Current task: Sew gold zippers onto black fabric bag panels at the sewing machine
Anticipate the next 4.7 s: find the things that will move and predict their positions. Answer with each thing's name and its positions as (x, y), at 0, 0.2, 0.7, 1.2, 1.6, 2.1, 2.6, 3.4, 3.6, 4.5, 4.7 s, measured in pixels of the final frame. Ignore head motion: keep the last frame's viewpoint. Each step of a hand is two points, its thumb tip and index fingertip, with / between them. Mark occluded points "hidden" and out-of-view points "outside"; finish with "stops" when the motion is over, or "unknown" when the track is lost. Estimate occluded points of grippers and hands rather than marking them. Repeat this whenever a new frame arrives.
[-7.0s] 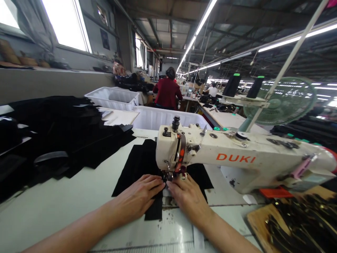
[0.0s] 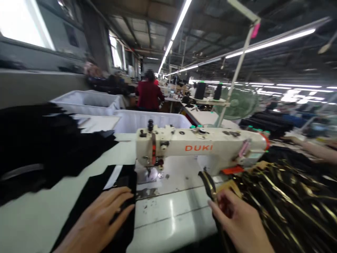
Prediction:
black panel with leather trim and white label: (104, 207) (98, 212) (105, 208) (120, 199) (120, 198) (119, 199) (121, 195) (122, 195) (123, 196) (116, 208) (121, 209)
gold zipper on black tape: (217, 207) (158, 211) (148, 206) (149, 202) (148, 201) (148, 200) (148, 197) (150, 196) (150, 194) (148, 199) (144, 193)
small metal thread snips: hidden hidden hidden hidden hidden hidden hidden hidden hidden (171, 219) (152, 194)
left hand: (129, 210)/(132, 196) (128, 201)/(132, 195) (132, 175)/(132, 175) (141, 203)/(147, 181) (142, 205)/(148, 180) (140, 209)/(147, 182) (139, 207)/(146, 179) (139, 202)/(148, 177) (139, 202)/(149, 177) (139, 216)/(146, 210) (134, 195)/(141, 190)
right hand: (208, 200)/(215, 205) (157, 203)/(160, 202) (153, 194)/(145, 188) (152, 195)/(145, 191) (151, 196)/(145, 190) (152, 195)/(145, 189) (153, 187)/(146, 177) (155, 185)/(148, 177) (156, 184)/(148, 176) (170, 218)/(163, 212) (150, 199)/(152, 190)

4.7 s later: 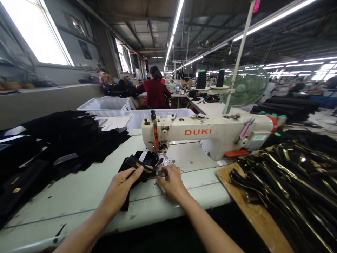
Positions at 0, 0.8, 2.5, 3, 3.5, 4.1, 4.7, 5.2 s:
black panel with leather trim and white label: (134, 174) (130, 187) hidden (134, 172) (131, 173) (130, 177) stops
gold zipper on black tape: (152, 168) (159, 188) (160, 178) (160, 175) (160, 180) stops
left hand: (144, 168)/(150, 167) (138, 216)/(156, 195) unknown
right hand: (160, 178)/(161, 171) (170, 217)/(157, 210) (169, 172)/(155, 166) (167, 167)/(164, 162) (163, 167)/(161, 159) (166, 169)/(160, 161) (163, 169)/(160, 162) (166, 164)/(161, 163)

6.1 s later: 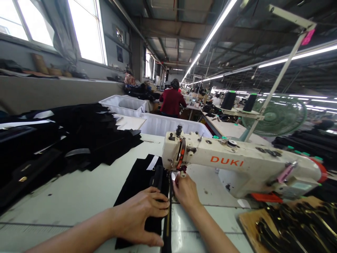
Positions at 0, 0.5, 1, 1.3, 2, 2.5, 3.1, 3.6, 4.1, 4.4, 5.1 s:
black panel with leather trim and white label: (141, 197) (142, 195) (143, 187) (145, 181) (146, 171) (148, 164) (148, 164) (144, 202) (195, 196) (195, 196) (195, 206)
gold zipper on black tape: (168, 207) (169, 205) (169, 197) (169, 192) (170, 180) (170, 177) (168, 178) (150, 173) (172, 196) (171, 194) (168, 204)
plain black fabric panel: hidden hidden hidden hidden hidden hidden hidden hidden (104, 144) (106, 144) (139, 201)
left hand: (164, 251)/(177, 220) (161, 250)/(176, 219) (156, 236)/(174, 205) (158, 222)/(171, 193) (158, 207)/(170, 185) (161, 199)/(170, 180) (160, 195)/(167, 180) (142, 180)/(140, 182) (107, 144)/(103, 144) (104, 141)/(99, 143) (165, 223)/(166, 216)
right hand: (176, 181)/(175, 181) (174, 171)/(175, 169) (175, 194)/(167, 184) (176, 194)/(167, 183) (176, 197)/(167, 186) (177, 194)/(169, 181) (176, 194)/(169, 183) (157, 209)/(150, 200) (181, 213)/(177, 199) (174, 220)/(168, 205) (172, 221)/(165, 201)

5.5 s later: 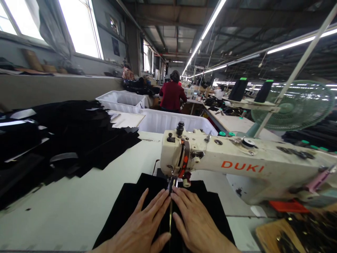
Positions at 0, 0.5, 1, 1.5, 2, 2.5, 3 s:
black panel with leather trim and white label: (201, 218) (199, 210) stops
gold zipper on black tape: (171, 214) (169, 209) (169, 205) stops
plain black fabric panel: (134, 214) (135, 207) (137, 203) (139, 199) stops
left hand: (167, 237)/(177, 200) (165, 230)/(173, 195) (164, 223)/(172, 196) (162, 223)/(173, 196) (163, 227)/(172, 197) (162, 226)/(172, 197) (160, 224)/(173, 197)

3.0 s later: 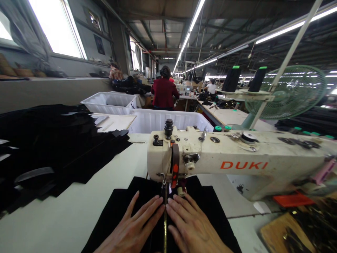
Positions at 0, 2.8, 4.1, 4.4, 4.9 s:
black panel with leather trim and white label: (199, 218) hidden (209, 252) outside (208, 249)
gold zipper on black tape: (165, 216) hidden (168, 246) (168, 244) (166, 240)
plain black fabric panel: (127, 218) hidden outside outside outside

